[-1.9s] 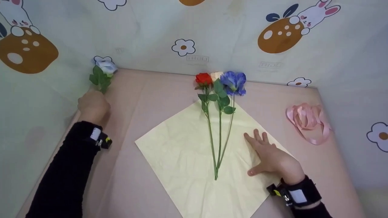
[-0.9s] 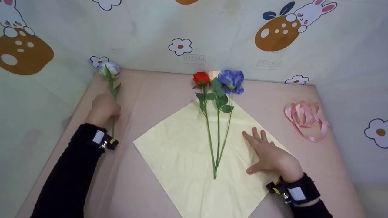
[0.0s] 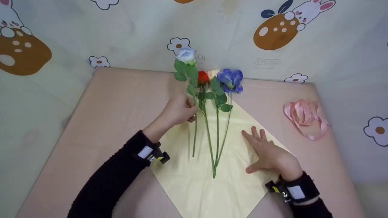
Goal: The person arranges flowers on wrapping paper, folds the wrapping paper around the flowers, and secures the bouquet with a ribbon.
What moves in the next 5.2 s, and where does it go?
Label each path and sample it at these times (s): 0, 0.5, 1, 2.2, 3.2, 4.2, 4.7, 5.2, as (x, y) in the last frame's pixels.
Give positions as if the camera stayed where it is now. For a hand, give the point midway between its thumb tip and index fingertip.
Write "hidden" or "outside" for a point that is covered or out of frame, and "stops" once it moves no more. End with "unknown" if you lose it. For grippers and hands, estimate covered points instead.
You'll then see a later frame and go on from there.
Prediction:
pale blue rose: (186, 58) (209, 69) (217, 76) (216, 78) (220, 77) stops
left hand: (192, 112) (213, 120) (216, 125) (218, 128) (191, 154) (176, 178) (174, 179) (179, 170)
right hand: (242, 152) (243, 153) (243, 152) (242, 152) (239, 162) (244, 187) (246, 179) (245, 179)

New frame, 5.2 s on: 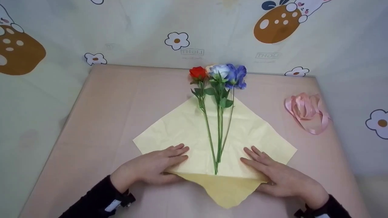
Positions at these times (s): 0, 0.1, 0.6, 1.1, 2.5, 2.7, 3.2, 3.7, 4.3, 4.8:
yellow and green wrapping paper: (215, 148) (215, 146) (215, 140) stops
left hand: (181, 168) (181, 166) (178, 158) (177, 155) (206, 163) (212, 165) (204, 168) (197, 184) (161, 181) (184, 141)
right hand: (247, 175) (247, 175) (247, 164) (249, 161) (225, 162) (221, 165) (224, 184) (233, 185) (257, 184) (233, 160)

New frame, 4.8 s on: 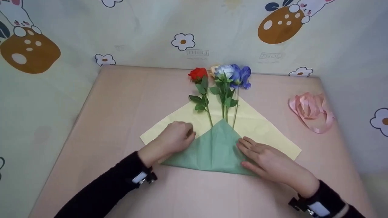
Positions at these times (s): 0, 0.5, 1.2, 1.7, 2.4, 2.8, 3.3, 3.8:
left hand: (190, 138) (209, 124) (207, 129) (190, 155) (174, 161) (159, 160) (145, 140) (167, 140)
right hand: (238, 157) (227, 154) (220, 155) (210, 157) stops

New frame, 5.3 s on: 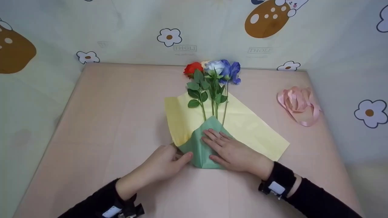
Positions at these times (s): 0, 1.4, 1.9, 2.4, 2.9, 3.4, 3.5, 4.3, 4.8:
yellow and green wrapping paper: (220, 132) (229, 132) stops
left hand: (188, 154) (210, 149) (215, 146) (209, 132) (204, 118) (202, 116) (204, 122) (204, 142) (200, 131)
right hand: (204, 149) (235, 140) (234, 138) (220, 156) (222, 157) (223, 158) (223, 158) (208, 172) (206, 173)

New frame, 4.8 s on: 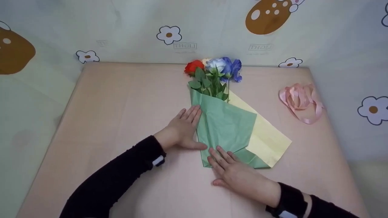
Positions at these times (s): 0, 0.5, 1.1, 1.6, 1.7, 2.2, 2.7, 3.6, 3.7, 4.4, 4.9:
left hand: (202, 129) (193, 106) (204, 132) (204, 133) (204, 133) (197, 110) (201, 122) unknown
right hand: (208, 171) (208, 172) (208, 171) (204, 177) (203, 177) (203, 178) (203, 178) (229, 164) (230, 163) (232, 164) (234, 163)

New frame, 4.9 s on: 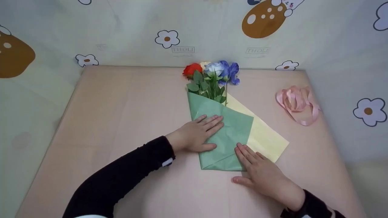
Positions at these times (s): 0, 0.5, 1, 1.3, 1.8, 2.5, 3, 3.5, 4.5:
right hand: (232, 165) (233, 162) (241, 149) (258, 132) (270, 136) (271, 144) (266, 151) (260, 150) (253, 174)

